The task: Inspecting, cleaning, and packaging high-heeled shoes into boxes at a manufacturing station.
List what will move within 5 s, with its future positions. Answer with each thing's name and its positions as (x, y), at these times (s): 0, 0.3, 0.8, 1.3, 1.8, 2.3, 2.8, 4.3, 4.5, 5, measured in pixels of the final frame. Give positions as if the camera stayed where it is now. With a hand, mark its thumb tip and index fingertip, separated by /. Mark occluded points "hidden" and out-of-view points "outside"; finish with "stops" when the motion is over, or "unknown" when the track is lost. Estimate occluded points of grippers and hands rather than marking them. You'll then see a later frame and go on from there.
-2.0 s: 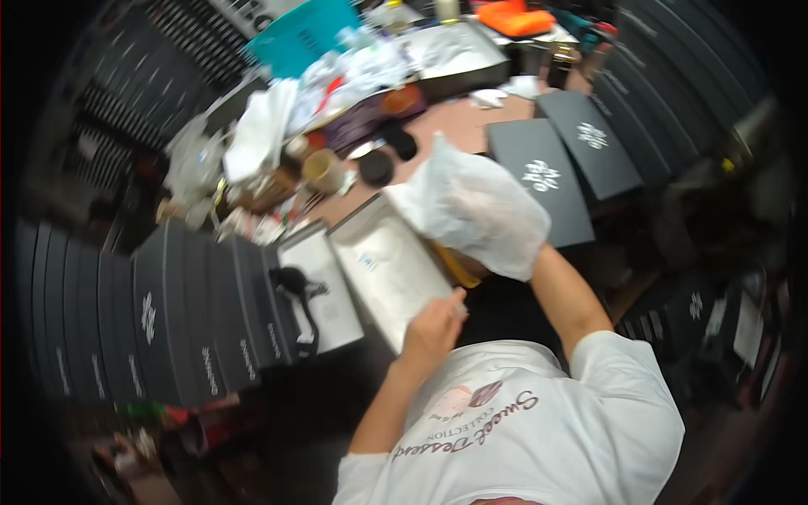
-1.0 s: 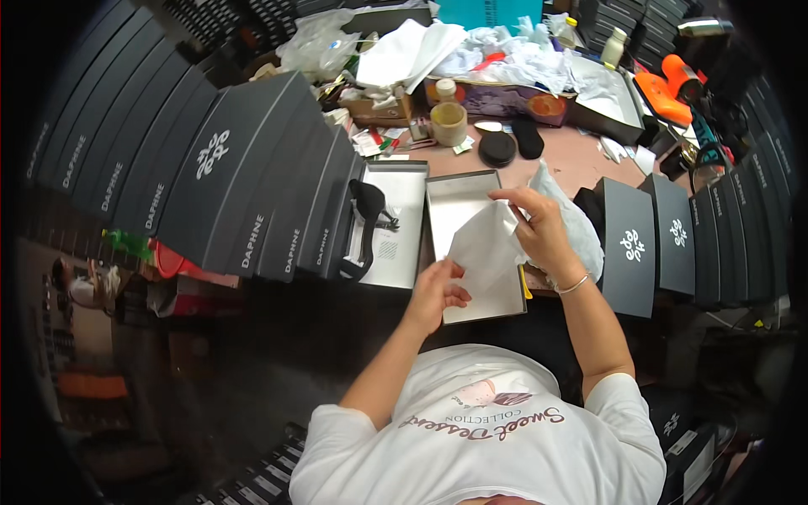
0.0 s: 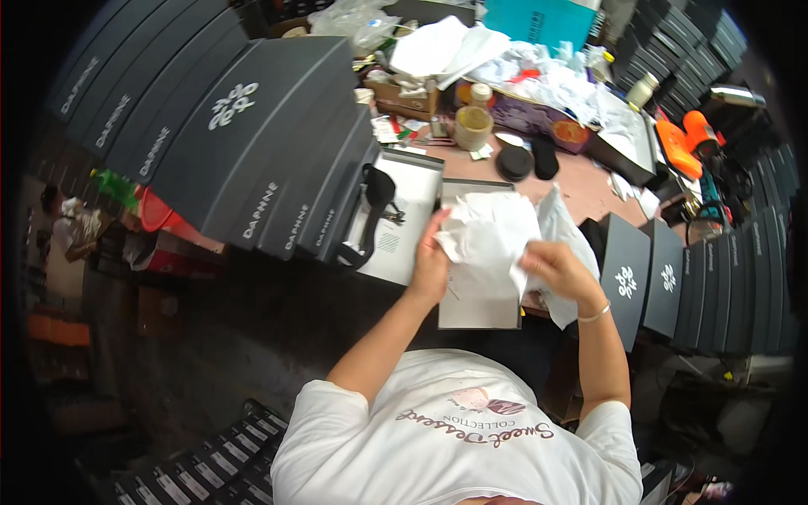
white dust bag: (489, 240) (497, 287) (480, 305) (460, 335) (464, 329) (471, 187) (477, 210) (495, 222) (494, 255) (477, 259)
black ankle-strap sandal: (374, 211) (374, 211) (392, 219) (456, 252) (484, 256) (599, 273) (524, 283) hidden hidden (470, 262)
left hand: (454, 238)/(454, 209) (474, 304)/(481, 288) (452, 270)/(454, 255) (465, 278)/(472, 272) (459, 263)/(470, 261) (463, 164)/(467, 153) (458, 245)/(471, 234) (484, 289)/(507, 281) (484, 321)/(510, 316) (430, 217)/(432, 208)
right hand: (520, 262)/(526, 265) (446, 202)/(442, 162) (419, 180)/(422, 171) (493, 296)/(485, 270) (503, 320)/(498, 254) (624, 312)/(590, 263) (534, 274)/(502, 240) (481, 260)/(487, 234) (478, 269)/(476, 238) (510, 300)/(519, 285)

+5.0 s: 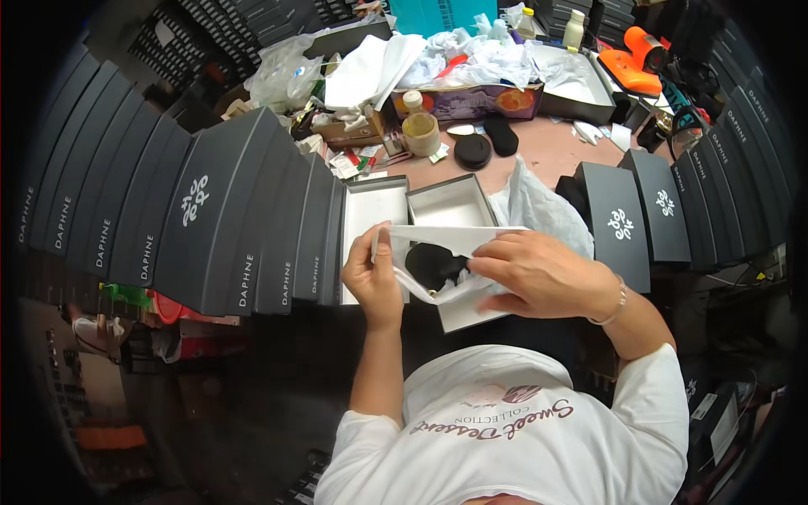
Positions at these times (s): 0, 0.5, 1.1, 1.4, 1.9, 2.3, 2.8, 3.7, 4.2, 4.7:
shoe wrapped in white dust bag: (545, 212) (545, 212) (545, 212) (555, 196) (561, 221) (556, 221) (492, 218) (454, 268) (469, 278) (469, 278)
white dust bag: (448, 259) (448, 293) (647, 205) (653, 221) (646, 216) (646, 216) (646, 216) (646, 216) (646, 216) (599, 233)
left hand: (388, 237)/(389, 228) (431, 278)/(417, 254) (557, 269)/(576, 234) (529, 205)/(533, 201) (521, 215)/(524, 211) (547, 220)/(547, 207) (424, 209)/(471, 210) (448, 254)/(444, 235) (466, 256)/(459, 227) (589, 231)/(551, 169)
right hand: (486, 287)/(492, 271) (460, 269)/(459, 257) (646, 173)/(651, 175) (617, 197)/(627, 177) (573, 214)/(568, 197) (547, 229)/(550, 204) (508, 257)/(493, 244) (469, 296)/(470, 282) (594, 225)/(610, 167) (643, 241)/(639, 229)

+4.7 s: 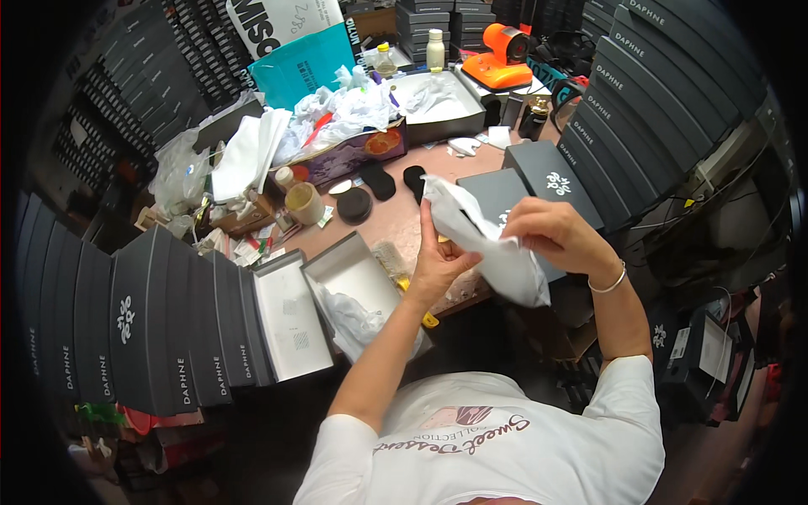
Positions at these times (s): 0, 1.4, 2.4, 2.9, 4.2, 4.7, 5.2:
white dust bag: (490, 242) (368, 291) hidden hidden hidden hidden hidden
gray shoebox base: (362, 300) (362, 300) (370, 333) (373, 349) hidden hidden hidden
gray shoebox lid: (293, 318) (293, 318) (364, 304) (356, 302) (580, 177) stops
gray shoebox base: hidden hidden hidden hidden (238, 357) (369, 353) (369, 309)
gray shoebox lid: (130, 318) (130, 318) (130, 318) (130, 318) (173, 292) (325, 293) (360, 294)
left hand: (469, 249)/(419, 202) (341, 291)/(335, 279) (346, 340)/(330, 328) (318, 320)/(333, 320) (178, 375)/(170, 369) (284, 338)/(300, 321) (339, 325)/(338, 315)
right hand: (519, 240)/(510, 232) (387, 319)/(390, 308) (389, 304)/(398, 288) (379, 295)/(390, 298) (211, 246)/(214, 238) (381, 268)/(366, 285) (418, 274)/(405, 280)

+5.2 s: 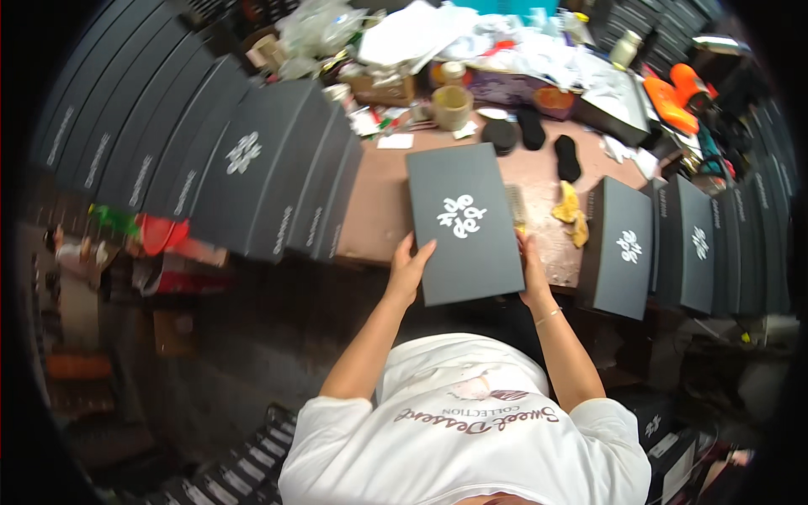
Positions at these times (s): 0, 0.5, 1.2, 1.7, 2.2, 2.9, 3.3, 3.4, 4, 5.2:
gray shoebox base: (467, 240) (486, 278) (488, 222) stops
gray shoebox lid: (463, 221) (484, 211) (377, 236) stops
black pump with pearls: hidden hidden (507, 231) (499, 232) (447, 270) (450, 255) (415, 251) (397, 227) (401, 213) (401, 213)
black pump with pearls: hidden hidden (473, 185) (473, 185) (473, 185) (473, 185) (473, 185) (458, 215) (465, 210) (451, 313)
white cardboard toe insert: hidden hidden (494, 222) (486, 232) (470, 271) (430, 245) (410, 233) (397, 209) (400, 203) (400, 203)
white cardboard toe insert: hidden hidden (459, 179) (459, 179) (459, 179) (459, 179) (459, 179) (459, 179) (459, 179) (444, 301)
left hand: (432, 239)/(431, 229) (410, 215)/(431, 214) (377, 235)/(368, 207) (460, 226)/(473, 218) (416, 250)/(460, 247) (415, 260)/(446, 254) (400, 245)/(415, 238) (384, 222)/(389, 216) (470, 253)/(447, 204) (432, 306)/(430, 280)
right hand: (528, 234)/(508, 232) (543, 221)/(526, 234) (474, 273)/(480, 256) (500, 286)/(515, 275) (493, 266)/(495, 246) (449, 273)/(443, 254) (448, 247)/(438, 234) (466, 213)/(455, 204) (476, 217)/(466, 188) (466, 329)/(465, 292)

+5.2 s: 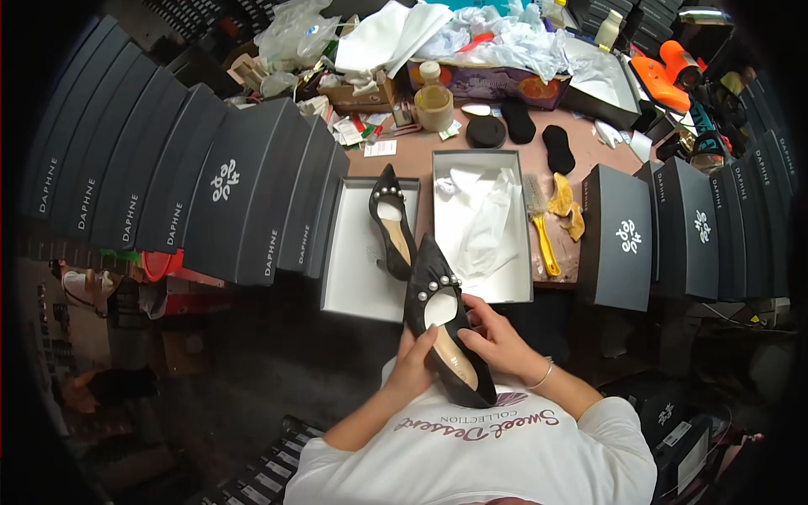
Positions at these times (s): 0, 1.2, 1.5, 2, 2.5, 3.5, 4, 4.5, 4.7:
black pump with pearls: (444, 322) (432, 274) (433, 273) (404, 268) (394, 220) stops
white cardboard toe insert: (439, 308) (431, 259) (429, 257) (395, 247) (391, 208) stops
wad of white stuffing paper: (446, 187) (478, 152) (475, 182) (480, 254) (495, 236) (491, 52) hidden hidden hidden
crumpled white wrapping: (484, 227) (484, 227) (484, 227) (479, 264) (471, 234) (487, 251) (487, 251) (497, 261) (505, 269)
left hand: (426, 316)/(424, 288) (406, 270)/(440, 267) (407, 262)/(443, 259) (373, 256)/(413, 247) (413, 261)/(388, 208) (487, 294)/(497, 262) (487, 295)/(498, 261) (490, 279)/(489, 265) (493, 275)/(488, 263)
right hand: (463, 336)/(460, 298) (478, 168)/(485, 157) (482, 201)/(482, 186) (484, 268)/(482, 242) (489, 248)/(490, 223) (491, 64)/(489, 54) (504, 71)/(503, 67) (459, 218)/(461, 197) (456, 209)/(462, 202)

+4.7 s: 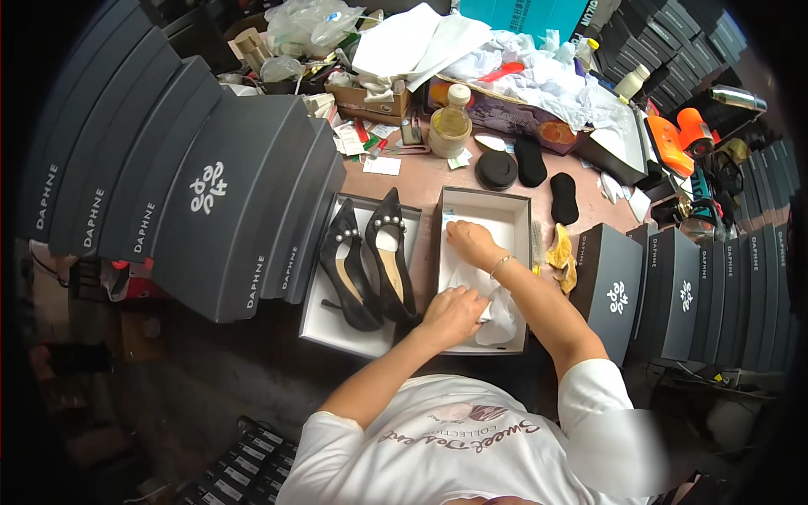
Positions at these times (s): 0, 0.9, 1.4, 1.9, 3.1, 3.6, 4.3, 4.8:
black pump with pearls: (347, 265) (346, 264) (323, 275) (344, 357) (453, 363) (443, 306) (410, 276) (410, 335)
black pump with pearls: (390, 256) (390, 256) (391, 244) (401, 256) (455, 256) stops
white cardboard toe insert: (343, 250) (341, 254) (315, 250) hidden hidden hidden hidden hidden
white cardboard toe insert: (388, 239) (388, 239) (392, 237) hidden (452, 261) stops
crumpled white wrapping: (495, 316) (468, 261) (486, 261) stops
black peanut-shaped sponge: (563, 198) (563, 198) (563, 198) (563, 198) (563, 198) (559, 198) (494, 166) (456, 277)
left hand: (482, 320)/(478, 308) (364, 278)/(325, 245) (322, 293)/(299, 259) (354, 349)/(382, 370) (434, 310)/(455, 291) (412, 247)/(462, 253) (384, 215)/(424, 216) (393, 275)/(429, 270)
right hand: (448, 243)/(455, 236) (457, 314)/(457, 292) (387, 310)/(397, 264) (397, 258)/(405, 255) (466, 320)/(465, 277) (558, 196)/(569, 185) (503, 170)/(498, 160) (476, 298)/(467, 281)

